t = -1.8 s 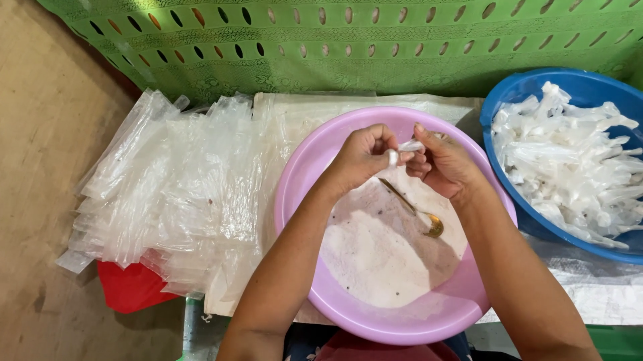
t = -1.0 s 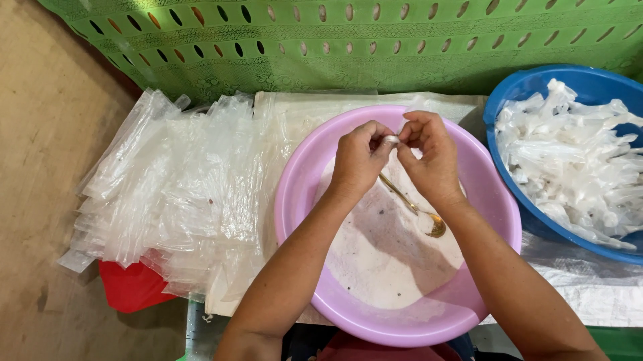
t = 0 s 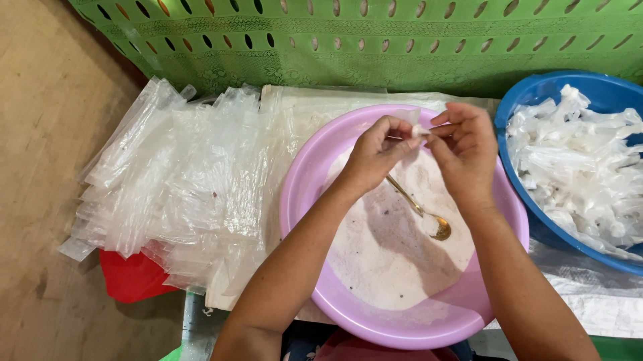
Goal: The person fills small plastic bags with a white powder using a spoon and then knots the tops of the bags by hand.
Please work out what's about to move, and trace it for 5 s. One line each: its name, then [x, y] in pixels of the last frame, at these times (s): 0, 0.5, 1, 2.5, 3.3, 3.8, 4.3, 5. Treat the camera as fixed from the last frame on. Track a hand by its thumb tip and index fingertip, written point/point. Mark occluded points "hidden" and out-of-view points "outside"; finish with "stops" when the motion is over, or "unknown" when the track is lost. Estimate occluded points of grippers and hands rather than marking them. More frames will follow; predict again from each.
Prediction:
gold long-handled spoon: [418, 208] [418, 208] [418, 208] [386, 191] [513, 72] [492, 72] [481, 74] [441, 117]
small clear plastic bag: hidden hidden hidden [324, 118] [395, 160] [397, 168] [374, 188] [371, 186]
left hand: [416, 142]/[413, 128] [419, 164]/[418, 157] [288, 124]/[292, 119] [333, 112]/[327, 109] [404, 155]/[397, 127] [411, 169]/[405, 123] [405, 162]/[396, 118] [400, 155]/[391, 113]
right hand: [429, 137]/[449, 104] [435, 138]/[459, 102] [611, 113]/[602, 148] [410, 139]/[402, 143] outside/[610, 7] outside outside [504, 38]/[477, 41]

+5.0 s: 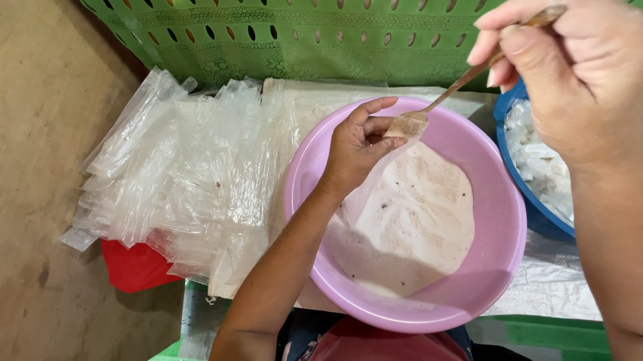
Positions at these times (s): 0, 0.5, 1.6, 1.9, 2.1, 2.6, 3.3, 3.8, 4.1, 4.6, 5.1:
gold long-handled spoon: [464, 80] [421, 136] [494, 43] [422, 186] stops
small clear plastic bag: [376, 172] [374, 157] [375, 158] [377, 158] [381, 153] [443, 100] [420, 101] [428, 118] [460, 112] [453, 108] [427, 119]
left hand: [405, 142]/[396, 101] [395, 135]/[381, 93] [396, 138]/[378, 90] [397, 140]/[381, 91] [401, 142]/[382, 91] [388, 149]/[387, 152] [404, 122]/[412, 138] [417, 143]/[420, 160] [416, 142]/[416, 161] [423, 150]/[415, 166] [379, 130]/[371, 136]
right hand: [512, 21]/[485, 26] [456, 102]/[449, 107] outside/[591, 4] [434, 120]/[428, 108] [403, 130]/[406, 86] [470, 79]/[465, 54] [443, 82]/[440, 61] [435, 93]/[391, 106] [506, 79]/[456, 70] [432, 99]/[391, 108] [481, 80]/[436, 98]

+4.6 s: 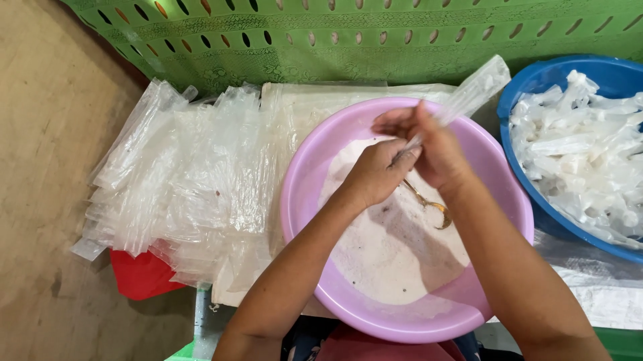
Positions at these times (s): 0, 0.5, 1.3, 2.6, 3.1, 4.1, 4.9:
gold long-handled spoon: [421, 199] [421, 199] [421, 199] [421, 199] [421, 199] [421, 199] [386, 162]
small clear plastic bag: [447, 110] [423, 122] [396, 146] [387, 132] [385, 124] [616, 63] hidden
left hand: [417, 156]/[410, 172] [374, 135]/[366, 141] [380, 161]/[382, 156] [389, 131]/[385, 132] [387, 128]/[388, 123] [401, 142]/[391, 127] [393, 142]/[385, 128]
right hand: [425, 102]/[385, 113] [477, 80]/[432, 99] [405, 111]/[395, 141] [396, 133]/[402, 92] [398, 131]/[405, 91] [612, 87]/[637, 84] [394, 167]/[392, 162]

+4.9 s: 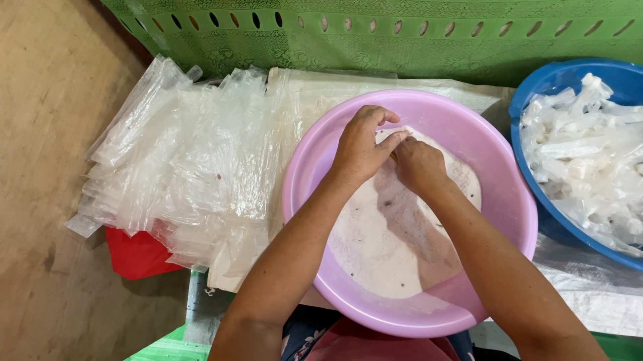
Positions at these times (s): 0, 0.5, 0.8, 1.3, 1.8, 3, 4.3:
gold long-handled spoon: [395, 157] [424, 171] [428, 172] [431, 171] [434, 173] [512, 88] [535, 58]
small clear plastic bag: hidden hidden hidden [265, 123] [263, 92] [397, 148] [390, 130]
left hand: [404, 137]/[397, 122] [356, 95]/[351, 76] [273, 121]/[272, 119] [271, 101]/[270, 98] [266, 63]/[251, 63] [403, 143]/[401, 114] [394, 123]/[381, 92]
right hand: [401, 163]/[400, 158] [416, 153]/[415, 148] [417, 149]/[415, 146] [417, 133]/[411, 142] [412, 132]/[419, 153] [577, 47]/[556, 54] outside/[627, 25]

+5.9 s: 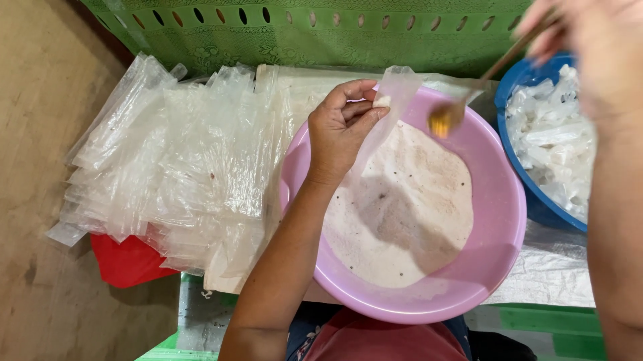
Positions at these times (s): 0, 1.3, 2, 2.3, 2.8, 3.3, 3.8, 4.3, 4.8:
gold long-handled spoon: [492, 72] [427, 187] stops
small clear plastic bag: [382, 120] [391, 121] [376, 148] [347, 192] [348, 191] [367, 104] [430, 108] [405, 127] [446, 100]
left hand: [385, 112]/[372, 85] [394, 90]/[395, 90] [405, 95]/[400, 98] [350, 104]/[343, 93] [315, 214]/[321, 213] [366, 79]/[366, 80] [404, 93]/[401, 96] [417, 98]/[414, 98] [440, 149]/[428, 107]
right hand: [557, 5]/[533, 23] [445, 109]/[451, 94] [447, 108]/[455, 89] [445, 110]/[453, 90] [440, 114]/[449, 91] [443, 115]/[451, 93] [444, 117]/[450, 93] [408, 128]/[416, 83] [439, 88]/[414, 76]

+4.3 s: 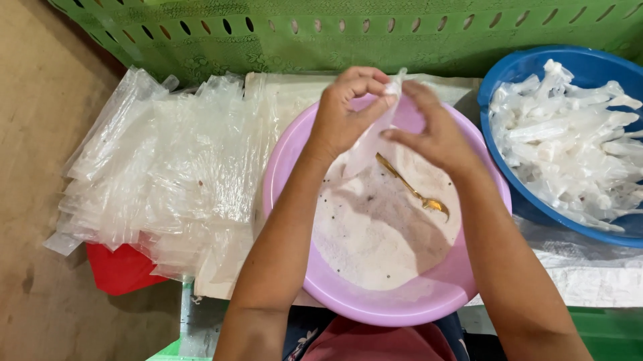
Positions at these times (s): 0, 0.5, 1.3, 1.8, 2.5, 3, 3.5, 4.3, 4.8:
small clear plastic bag: [376, 128] [417, 100] [439, 101] [358, 116] [376, 129] [384, 123] [373, 112] [385, 110] [390, 111]
left hand: [390, 99]/[386, 99] [419, 148]/[408, 107] [400, 151]/[390, 155] [355, 86]/[353, 90] [371, 117]/[382, 106] [389, 122]/[395, 113] [372, 115]/[375, 108] [390, 112]/[389, 107] [387, 118]/[391, 112]
right hand: [383, 129]/[392, 84] [405, 88]/[386, 77] [449, 77]/[419, 93] [372, 128]/[369, 157] [391, 106]/[400, 140] [420, 91]/[415, 114] [374, 129]/[380, 107] [395, 116]/[402, 88] [399, 118]/[406, 74]

